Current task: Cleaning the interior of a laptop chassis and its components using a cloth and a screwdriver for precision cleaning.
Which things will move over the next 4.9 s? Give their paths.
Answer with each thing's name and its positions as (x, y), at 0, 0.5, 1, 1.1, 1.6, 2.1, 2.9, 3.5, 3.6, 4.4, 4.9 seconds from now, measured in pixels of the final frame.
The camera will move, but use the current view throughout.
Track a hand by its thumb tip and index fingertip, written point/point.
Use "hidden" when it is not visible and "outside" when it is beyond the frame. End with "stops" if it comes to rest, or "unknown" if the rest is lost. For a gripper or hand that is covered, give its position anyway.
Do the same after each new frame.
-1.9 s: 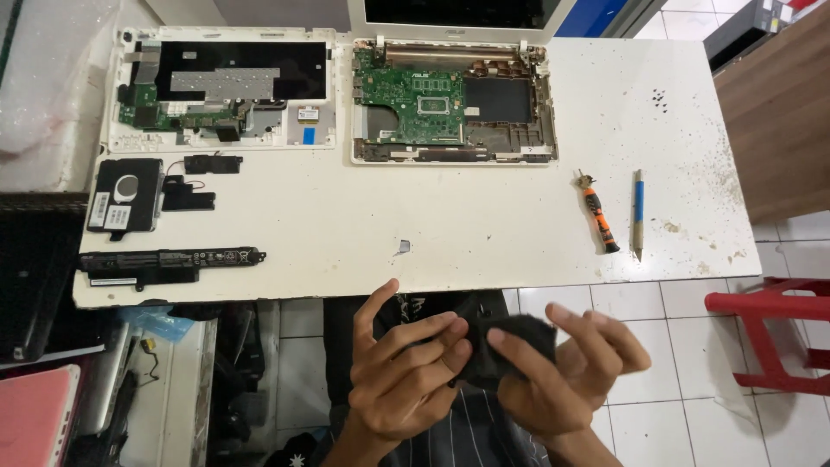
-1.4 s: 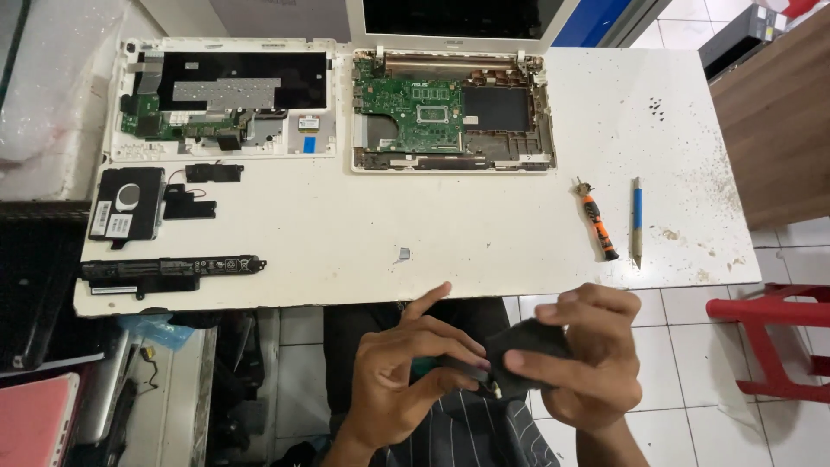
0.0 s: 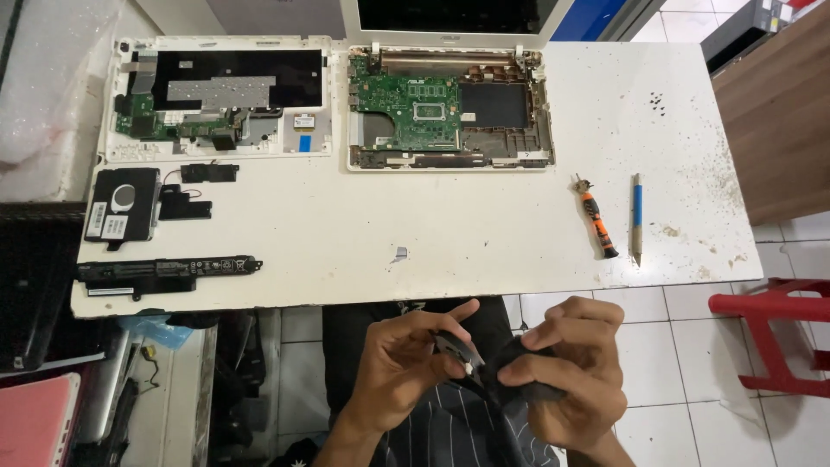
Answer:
black cleaning cloth: (525, 367) (529, 358) (515, 346) (532, 383) (516, 346) (500, 322) (470, 248) (500, 210) (485, 203) (482, 200) (493, 261)
black laptop cooling fan: (459, 352) (451, 361) (441, 372) (446, 369) (463, 342) (464, 311) (285, 197) (296, 192) (294, 192) (279, 189) (279, 189)
open white laptop with exposed motherboard: (449, 106) (449, 106) (449, 106) (449, 106) (449, 106) (449, 106) (449, 106) (449, 106) (449, 106) (453, 134) (456, 187)
left hand: (466, 363)/(466, 334) (459, 361)/(461, 350) (455, 373)/(446, 360) (451, 370)/(449, 355) (458, 345)/(470, 356) (457, 360)/(414, 273) (264, 182)/(265, 175) (292, 165)/(282, 150) (329, 134)/(320, 123) outside (323, 61)/(344, 79)
right hand: (545, 352)/(507, 374) (546, 335)/(512, 346) (543, 317)/(506, 328) (538, 381)/(524, 386) (527, 347)/(508, 340) (488, 316)/(472, 317) (464, 247)/(457, 241) (495, 211)/(488, 202) (488, 206)/(477, 196) (489, 204)/(480, 190) (496, 265)/(487, 250)

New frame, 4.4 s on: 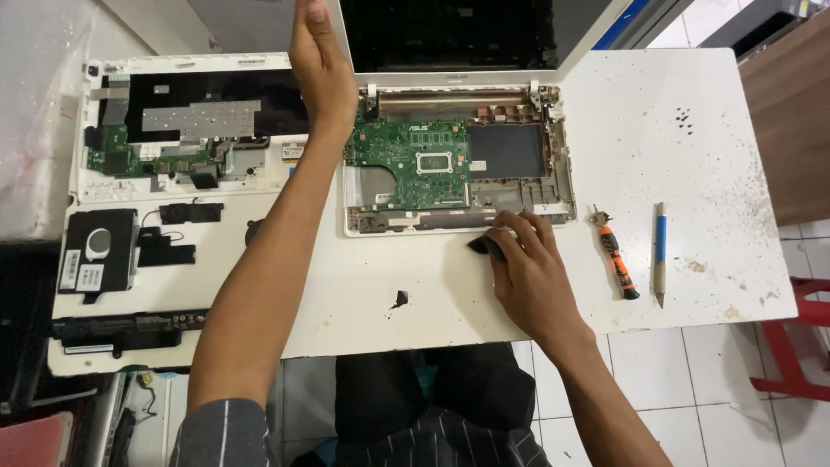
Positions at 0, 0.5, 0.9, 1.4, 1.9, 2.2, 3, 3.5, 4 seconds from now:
black cleaning cloth: (489, 245) (501, 316) (500, 318) (358, 268) (370, 268) (370, 262) (342, 282) (354, 259) (372, 269)
open white laptop with exposed motherboard: (456, 158) (461, 221) (465, 235) stops
left hand: (313, 11)/outside (306, 111)/(332, 120) (309, 122)/(333, 144) (321, 124)/(346, 140) (323, 122)/(347, 137) (319, 121)/(344, 138) (313, 120)/(336, 141) (328, 124)/(346, 113) (324, 122)/(346, 112)
right hand: (497, 249)/(487, 234) (505, 320)/(495, 304) (497, 323)/(494, 307) (362, 275)/(354, 258) (398, 277)/(378, 257) (403, 276)/(379, 248) (346, 283)/(337, 266) (372, 275)/(344, 246) (373, 280)/(354, 262)

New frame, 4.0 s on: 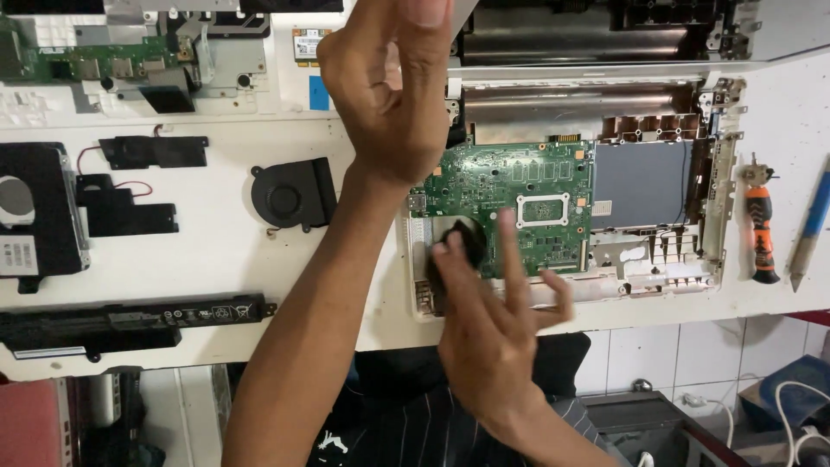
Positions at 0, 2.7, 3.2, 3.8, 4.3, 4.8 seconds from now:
black cleaning cloth: (455, 256) (804, 292) (780, 301) (782, 306) (722, 324) (698, 233)
open white laptop with exposed motherboard: (568, 198) hidden (565, 192) (582, 196) (647, 159) (619, 168)
right hand: (451, 266)/(434, 250) (819, 293)/(820, 291) (801, 304)/(803, 299) (801, 310)/(797, 301) (753, 314)/(707, 306) (676, 229)/(700, 208)

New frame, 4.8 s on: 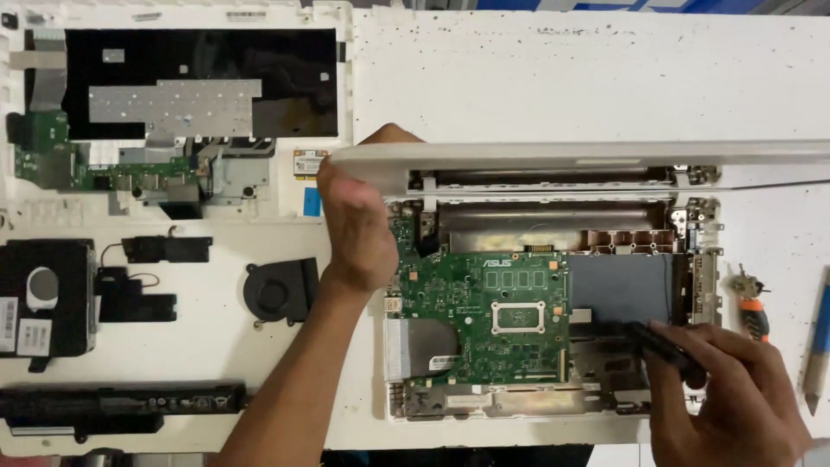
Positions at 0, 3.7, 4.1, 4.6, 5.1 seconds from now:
black cleaning cloth: (667, 352) (665, 442) (735, 419) (710, 456) (726, 432)
open white laptop with exposed motherboard: (547, 304) (500, 298) (445, 284) (493, 297) (529, 297)
left hand: (338, 191)/(418, 188) (257, 180)/(270, 154) (248, 181)/(239, 173) (283, 196)/(270, 179) (185, 309)/(196, 308)
right hand: (645, 344)/(667, 325) outside/(640, 459) (705, 432)/(701, 424) (700, 457)/(696, 456) (707, 441)/(696, 427)

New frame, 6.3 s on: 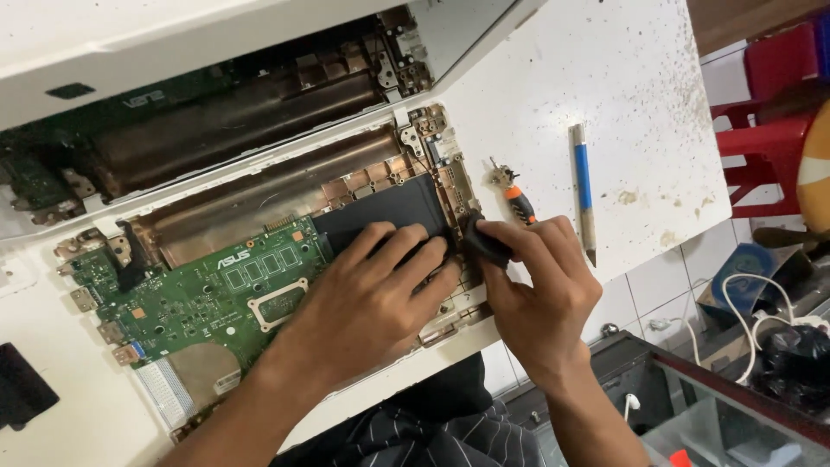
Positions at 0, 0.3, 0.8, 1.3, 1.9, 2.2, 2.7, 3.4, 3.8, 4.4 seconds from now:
black cleaning cloth: (485, 241) (488, 232) (483, 231) (474, 208) (509, 285) (423, 281) (384, 290) (373, 254) (395, 346) (418, 356)
left hand: (422, 277)/(448, 266) (422, 282)/(449, 271) (432, 289)/(439, 282) (433, 299)/(444, 292) (419, 258)/(415, 260) (387, 221)/(373, 205) (370, 213)/(354, 201) (355, 204)/(342, 197) (362, 208)/(347, 205) (375, 209)/(357, 211)
right hand: (490, 236)/(486, 230) (488, 228)/(488, 219) (484, 228)/(485, 216) (473, 203)/(475, 191) (498, 280)/(505, 272) (440, 282)/(418, 263) (412, 296)/(370, 282) (382, 281)/(362, 246) (409, 357)/(394, 336) (420, 356)/(410, 355)

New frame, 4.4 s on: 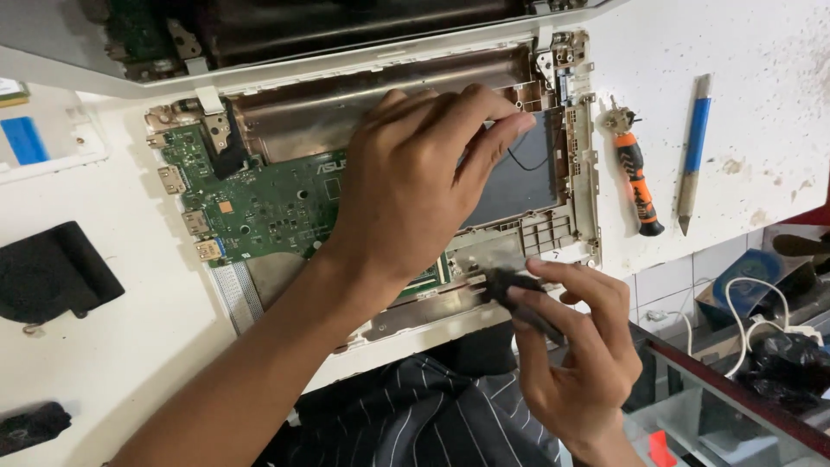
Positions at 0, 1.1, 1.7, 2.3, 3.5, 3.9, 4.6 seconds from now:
black cleaning cloth: (521, 298) (538, 178) (536, 166) (526, 172) (524, 167) stops
blue-handled craft knife: (695, 152) (680, 146) (633, 347) (582, 333) (580, 321) (549, 311) (549, 311)
left hand: (529, 123)/(508, 122) (569, 188)/(558, 155) (561, 177)/(552, 153) (562, 187)/(546, 159) (554, 184)/(542, 155) (553, 172)/(538, 145) (554, 174)/(540, 148)
right hand: (522, 299)/(513, 296) (671, 193)/(689, 202) (570, 328)/(573, 318) (505, 300)/(521, 296) (506, 297)/(519, 287) (488, 291)/(492, 279) (489, 289)/(496, 281)

